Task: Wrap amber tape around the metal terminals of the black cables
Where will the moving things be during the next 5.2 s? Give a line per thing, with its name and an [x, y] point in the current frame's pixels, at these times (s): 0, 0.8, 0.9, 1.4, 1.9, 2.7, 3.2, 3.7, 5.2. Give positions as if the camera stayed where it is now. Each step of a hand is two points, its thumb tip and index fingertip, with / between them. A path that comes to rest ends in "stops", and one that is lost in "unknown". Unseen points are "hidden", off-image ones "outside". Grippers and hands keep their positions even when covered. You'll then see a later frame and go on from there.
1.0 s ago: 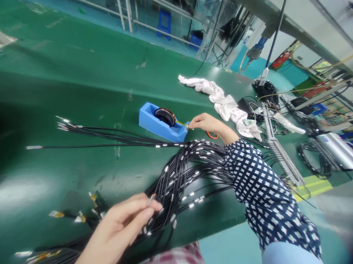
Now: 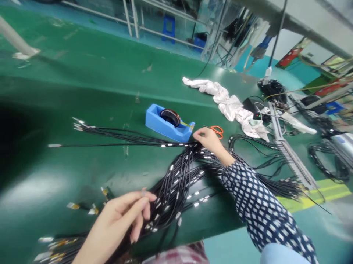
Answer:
black cable with metal terminal: [144, 192] [147, 184] [145, 183] [142, 181] [151, 184] stops
piece of amber tape: [192, 136] [160, 186] [160, 185] [157, 185] [153, 185] stops
left hand: [149, 199]/[155, 204] [158, 188]/[152, 196] [157, 188]/[152, 197] [152, 186]/[150, 184] [152, 188]/[154, 174] [152, 183]/[155, 177] [157, 191]/[152, 200] [158, 193]/[160, 199] [156, 191]/[159, 200]
right hand: [192, 139]/[190, 140] [164, 180]/[162, 194] [164, 178]/[159, 190] [157, 187]/[158, 188] [153, 185]/[155, 185] [150, 188]/[156, 188] [154, 184]/[155, 186] stops

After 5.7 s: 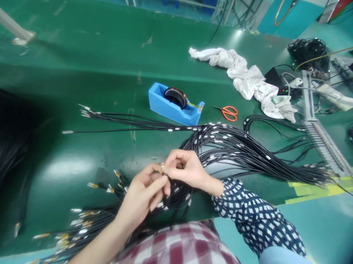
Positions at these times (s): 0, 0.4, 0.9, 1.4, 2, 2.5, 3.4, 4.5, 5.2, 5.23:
black cable with metal terminal: [163, 167] [161, 168] [162, 168] [162, 171] [116, 177] hidden hidden hidden hidden hidden
black cable with metal terminal: [122, 130] [122, 130] [122, 130] [122, 130] [125, 130] [134, 150] [167, 175] stops
piece of amber tape: [163, 170] [162, 170] [163, 171] [163, 173] [116, 177] hidden hidden hidden hidden hidden
left hand: [168, 174]/[166, 177] [167, 172]/[166, 180] [167, 174]/[170, 179] [170, 176]/[174, 185] [149, 177]/[154, 177] [111, 155]/[120, 146] [175, 189]/[176, 200] [174, 180]/[171, 190] stops
right hand: [160, 174]/[166, 170] [162, 168]/[164, 169] [161, 171]/[164, 170] [163, 169]/[165, 171] [170, 130]/[168, 129] [179, 143]/[176, 144] [165, 158]/[165, 162] [199, 105]/[199, 108] [204, 110]/[204, 113] [204, 110]/[204, 113]

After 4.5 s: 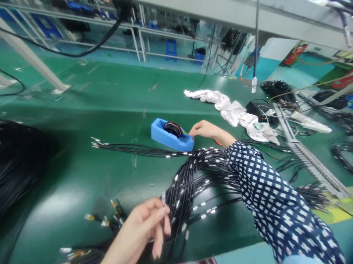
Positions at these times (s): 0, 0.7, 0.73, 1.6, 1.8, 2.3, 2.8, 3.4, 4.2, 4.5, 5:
black cable with metal terminal: [164, 199] [163, 200] [164, 199] [158, 189] [157, 190] [151, 187] [161, 192] stops
piece of amber tape: hidden hidden hidden [169, 192] [168, 192] [163, 193] [163, 191] [163, 194] stops
left hand: [169, 204]/[166, 216] [167, 204]/[166, 215] [167, 204]/[166, 215] [168, 192]/[165, 194] [165, 194]/[164, 199] [163, 191]/[161, 198] [163, 197]/[164, 181] [164, 198]/[165, 181] [164, 199]/[164, 182] [162, 195]/[163, 184] [164, 198]/[160, 203]
right hand: [191, 135]/[191, 137] [195, 138]/[196, 140] [195, 138]/[196, 140] [175, 183]/[169, 195] [173, 185]/[167, 196] [164, 191]/[164, 192] [164, 191]/[165, 193] [164, 192]/[165, 195] stops

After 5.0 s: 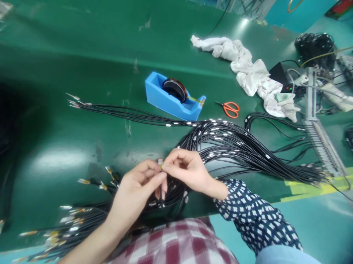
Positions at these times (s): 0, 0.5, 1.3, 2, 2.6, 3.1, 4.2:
black cable with metal terminal: [161, 164] [159, 166] [157, 162] [154, 161] [145, 163] [139, 170] [161, 165]
piece of amber tape: [162, 168] [163, 168] [165, 167] [161, 160] [165, 160] [165, 164] [160, 168]
left hand: [166, 172]/[161, 176] [164, 170]/[158, 177] [165, 167]/[160, 167] [162, 164]/[160, 167] [158, 163]/[160, 162] [150, 172]/[158, 168] [163, 175]/[162, 157]
right hand: [162, 166]/[166, 169] [165, 169]/[165, 170] [167, 166]/[164, 169] [173, 157]/[160, 159] [166, 163]/[167, 164] [166, 166]/[168, 167] [160, 168]/[164, 170]

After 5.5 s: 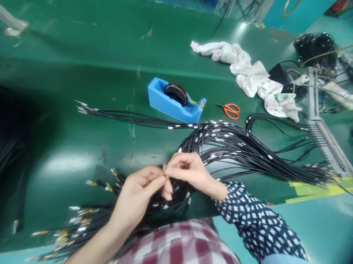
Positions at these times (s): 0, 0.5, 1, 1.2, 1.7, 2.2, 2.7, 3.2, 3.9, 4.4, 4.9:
orange-handled scissors: [229, 110] [229, 110] [229, 110] [229, 110] [229, 110] [229, 110] [229, 110] [229, 110] [229, 110] [229, 110] [206, 176]
black cable with metal terminal: [165, 169] [168, 168] [167, 168] [166, 169] [145, 166] hidden hidden hidden hidden hidden hidden
black cable with metal terminal: hidden hidden hidden hidden hidden [136, 133] [129, 135] [113, 148] [167, 170] [177, 176] [179, 183]
black cable with metal terminal: hidden hidden hidden hidden hidden hidden hidden [83, 124] [122, 129] stops
piece of amber tape: [165, 172] [168, 171] [167, 172] [166, 171] [145, 168] hidden hidden hidden hidden hidden hidden
left hand: [167, 176]/[166, 182] [171, 176]/[169, 179] [171, 177]/[172, 182] [171, 175]/[175, 183] [154, 175]/[146, 186] [140, 156]/[143, 147] [136, 155]/[138, 146] [125, 151]/[133, 156] [167, 178]/[170, 175] [178, 182]/[179, 176] [179, 189]/[182, 188]
right hand: [166, 172]/[167, 173] [165, 173]/[171, 171] [167, 172]/[168, 171] [166, 171]/[168, 170] [172, 139]/[169, 138] [174, 137]/[174, 141] [157, 140]/[159, 137] [164, 148]/[159, 148] [162, 168]/[170, 166] [235, 112]/[231, 107] [203, 189]/[211, 171]

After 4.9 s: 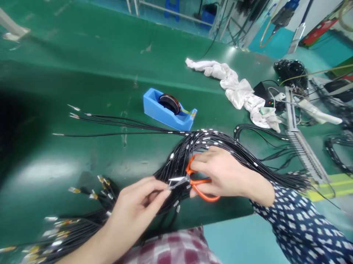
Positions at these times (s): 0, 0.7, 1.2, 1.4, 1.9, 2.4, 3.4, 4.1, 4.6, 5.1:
orange-handled scissors: [193, 181] [192, 186] [190, 187] [190, 188] [191, 184] [217, 121] [220, 124] stops
black cable with metal terminal: [168, 188] [168, 193] [167, 194] [167, 194] [168, 194] [130, 186] [150, 190] [151, 191] [143, 173] [147, 170]
piece of amber tape: hidden hidden hidden hidden hidden hidden hidden [194, 115] [183, 151] [162, 176]
left hand: [166, 195]/[171, 193] [165, 197]/[171, 197] [163, 196]/[170, 196] [163, 197]/[170, 197] [162, 197]/[167, 198] [147, 192]/[151, 201] [160, 195]/[161, 203] [162, 197]/[166, 201] [152, 182]/[156, 181] [159, 177]/[156, 182]
right hand: [190, 194]/[198, 176] [188, 199]/[201, 182] [186, 196]/[202, 184] [187, 198]/[201, 183] [188, 194]/[205, 181] [216, 117]/[214, 115] [197, 115]/[197, 118] [196, 115]/[197, 117] [185, 146]/[182, 150] [165, 172]/[159, 179]

